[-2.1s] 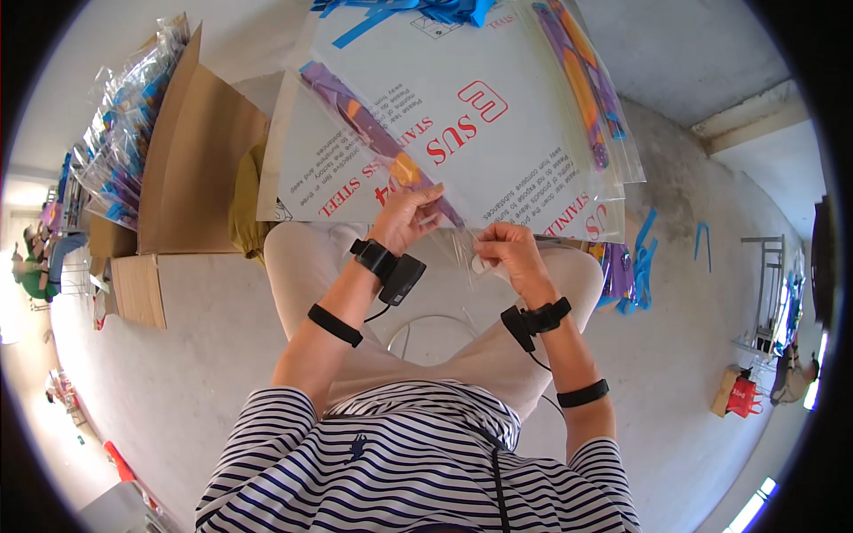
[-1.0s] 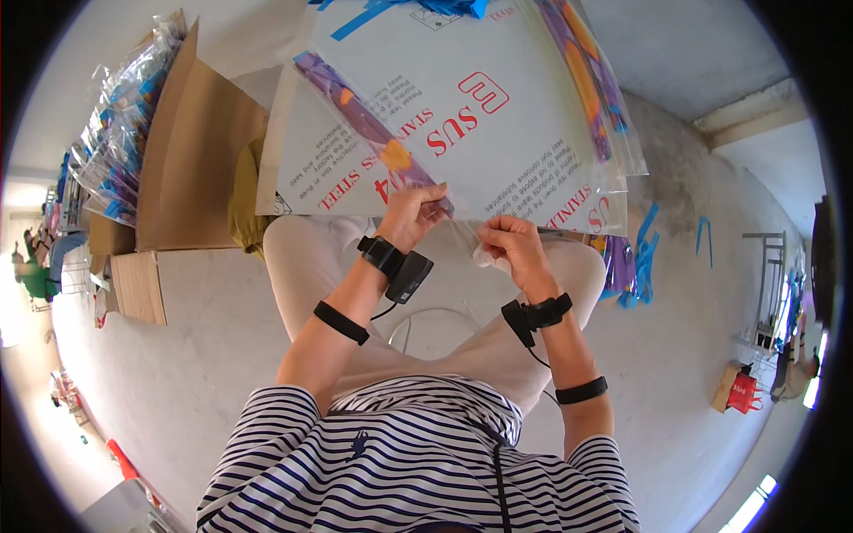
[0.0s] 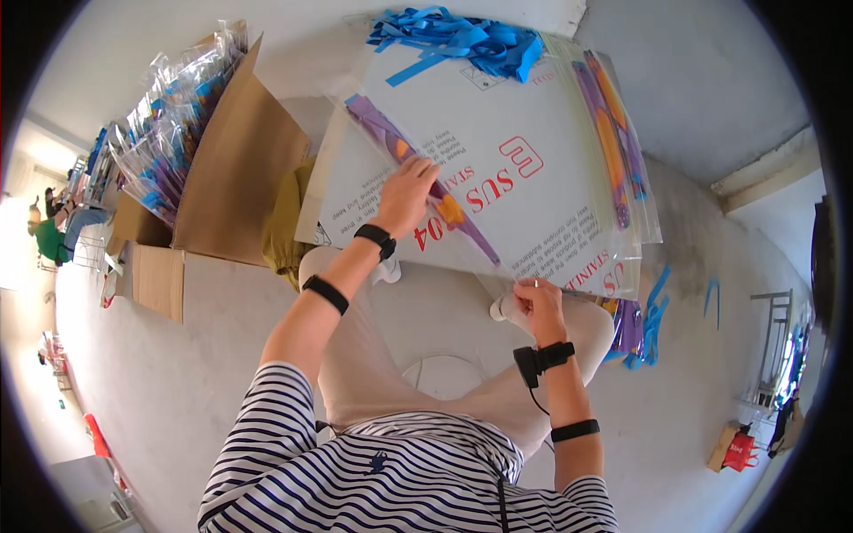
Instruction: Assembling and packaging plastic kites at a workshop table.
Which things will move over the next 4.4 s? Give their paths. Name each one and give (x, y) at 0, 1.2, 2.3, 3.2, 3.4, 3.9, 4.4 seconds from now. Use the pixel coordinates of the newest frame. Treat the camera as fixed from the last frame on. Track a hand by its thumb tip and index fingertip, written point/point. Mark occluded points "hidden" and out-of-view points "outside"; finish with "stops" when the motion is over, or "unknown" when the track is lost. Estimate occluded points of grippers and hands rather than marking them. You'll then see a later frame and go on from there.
rolled purple kite in clear plastic sleeve: (424, 180) (441, 173) (436, 176) (432, 172) (429, 170) (426, 173) (429, 181)
left hand: (423, 190)/(434, 169) (496, 220)/(505, 204) (482, 262)/(493, 239) (502, 276)/(504, 282) (506, 279)/(505, 286) (512, 284)/(510, 287) (505, 290)/(508, 287)
right hand: (519, 286)/(519, 285) (564, 275)/(564, 266) (553, 274)/(554, 272) (527, 286)/(526, 295) (525, 283)/(522, 294) (534, 301)/(537, 303) (518, 301)/(518, 301)

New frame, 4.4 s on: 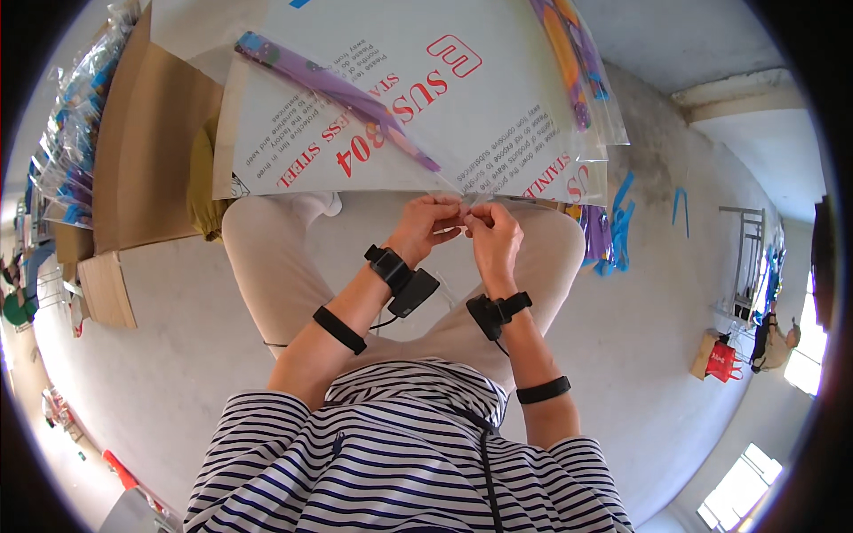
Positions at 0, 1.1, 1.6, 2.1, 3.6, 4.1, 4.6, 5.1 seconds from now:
rolled purple kite in clear plastic sleeve: (349, 97) (350, 98) (346, 96) (340, 95) (334, 92) (328, 94) (313, 88) (312, 85)
left hand: (455, 206)/(458, 202) (456, 205)/(463, 203) (452, 204)/(456, 201) (443, 196)/(446, 195) (442, 199)/(444, 206) (430, 198)/(429, 208) (411, 199)/(410, 210) (399, 217)/(400, 208)
right hand: (472, 217)/(472, 216) (468, 210)/(469, 215) (471, 211)/(475, 218) (476, 203)/(474, 217) (455, 206)/(452, 214) (460, 206)/(464, 216) (547, 170)/(547, 176) (532, 114)/(533, 105)

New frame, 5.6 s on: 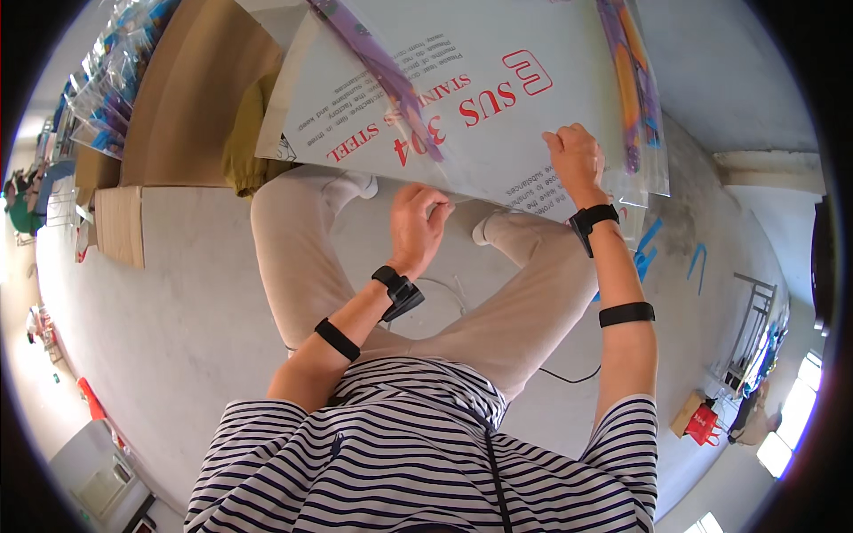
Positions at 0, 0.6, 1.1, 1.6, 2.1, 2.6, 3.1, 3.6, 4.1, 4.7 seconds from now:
rolled purple kite in clear plastic sleeve: (384, 69) (386, 76) (385, 78) (383, 74) (378, 64) (390, 65) (398, 138) (156, 149) (14, 252) (84, 134)
left hand: (450, 207)/(444, 205) (440, 193)/(437, 194) (441, 193)/(435, 195) (435, 191)/(431, 192) (439, 193)/(436, 197) (470, 202)/(466, 202) (376, 114)/(404, 109) (115, 169)/(121, 162) unknown
right hand: (553, 143)/(556, 132) (473, 176)/(481, 171) (467, 177)/(482, 176) (469, 175)/(482, 174) (473, 172)/(486, 166) (485, 174)/(484, 184) (553, 276)/(553, 279) (482, 210)/(477, 198) (415, 185)/(418, 198) (449, 190)/(448, 200)

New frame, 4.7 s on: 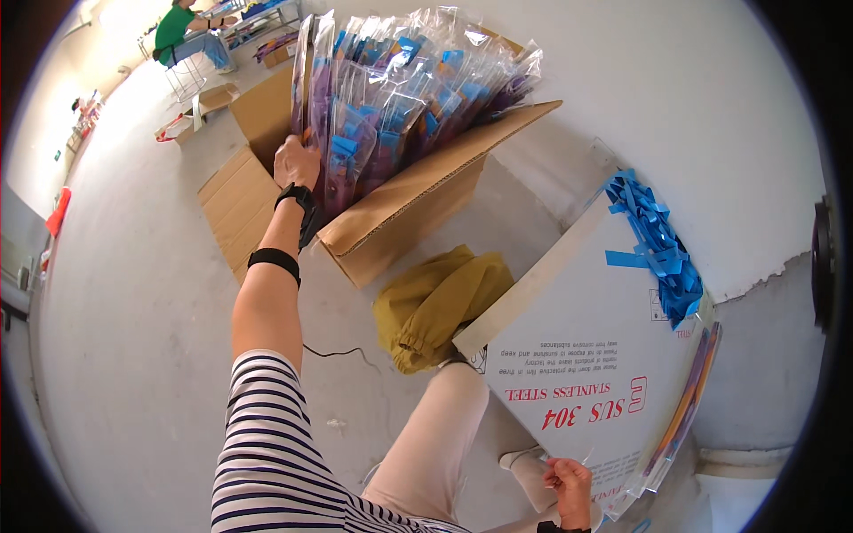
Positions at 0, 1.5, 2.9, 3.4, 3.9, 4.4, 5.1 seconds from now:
rolled purple kite in clear plastic sleeve: (303, 93) hidden hidden hidden hidden hidden (292, 166)
purple cartoon kite with blue tails: (582, 522) (582, 522) (582, 522) (582, 522) (589, 515) outside (666, 354)
left hand: (311, 146)/(298, 140) (270, 103)/(265, 94) (559, 463)/(587, 453) (551, 465)/(585, 453) (555, 464)/(588, 453) (649, 526)/(654, 511) (692, 407)/(685, 407)
right hand: (561, 462)/(551, 464) (559, 456)/(578, 437) outside (511, 527)/outside outside outside (618, 506)/(641, 492)

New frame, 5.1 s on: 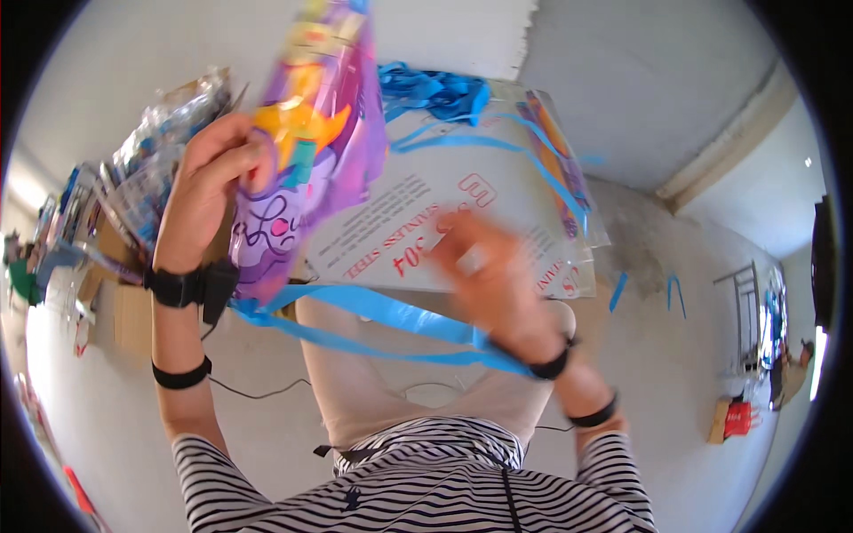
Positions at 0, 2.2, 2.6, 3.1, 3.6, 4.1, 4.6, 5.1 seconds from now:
purple cartoon kite with blue tails: (309, 140) (415, 112) (437, 205) (428, 211) (437, 219) stops
left hand: (259, 145)/(260, 151) (180, 142)/(172, 143) (231, 190)/(227, 186) (387, 255)/(394, 234) (356, 250)/(352, 241) (282, 221)/(283, 234) (239, 195)/(241, 223) (296, 209)/(295, 220)
right hand: (437, 261)/(438, 231) (474, 153)/(473, 153) (468, 257)/(460, 244) (464, 277)/(459, 258) (476, 269)/(468, 258) (484, 270)/(472, 258) stops

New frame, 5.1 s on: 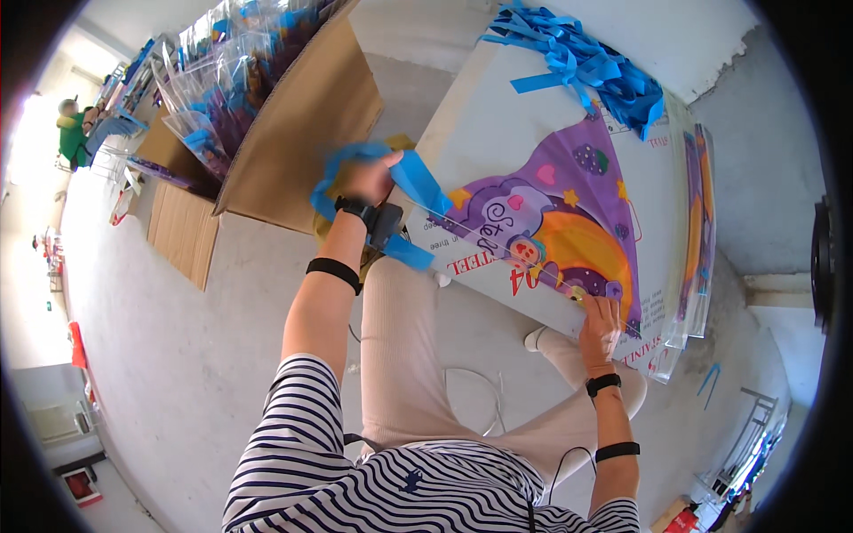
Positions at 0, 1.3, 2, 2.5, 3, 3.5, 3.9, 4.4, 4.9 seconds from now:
purple cartoon kite with blue tails: (562, 213) (558, 211) (574, 233) (567, 217) (569, 213) (578, 187) (547, 219) (579, 233) (573, 218)
left hand: (399, 149)/(393, 161) (284, 78)/(285, 62) (552, 218)/(540, 161) (461, 113)/(475, 90) (441, 84)/(464, 51) (492, 243)/(488, 216) (484, 213)/(465, 186) (488, 213)/(471, 187) (470, 220)/(462, 202)
right hand: (593, 312)/(588, 296) (596, 310)/(590, 296) (441, 181)/(469, 137) (456, 160)/(457, 153) (426, 85)/(466, 57) (472, 82)/(478, 62) (553, 109)/(570, 88) (710, 231)/(715, 221) (712, 347)/(715, 343)

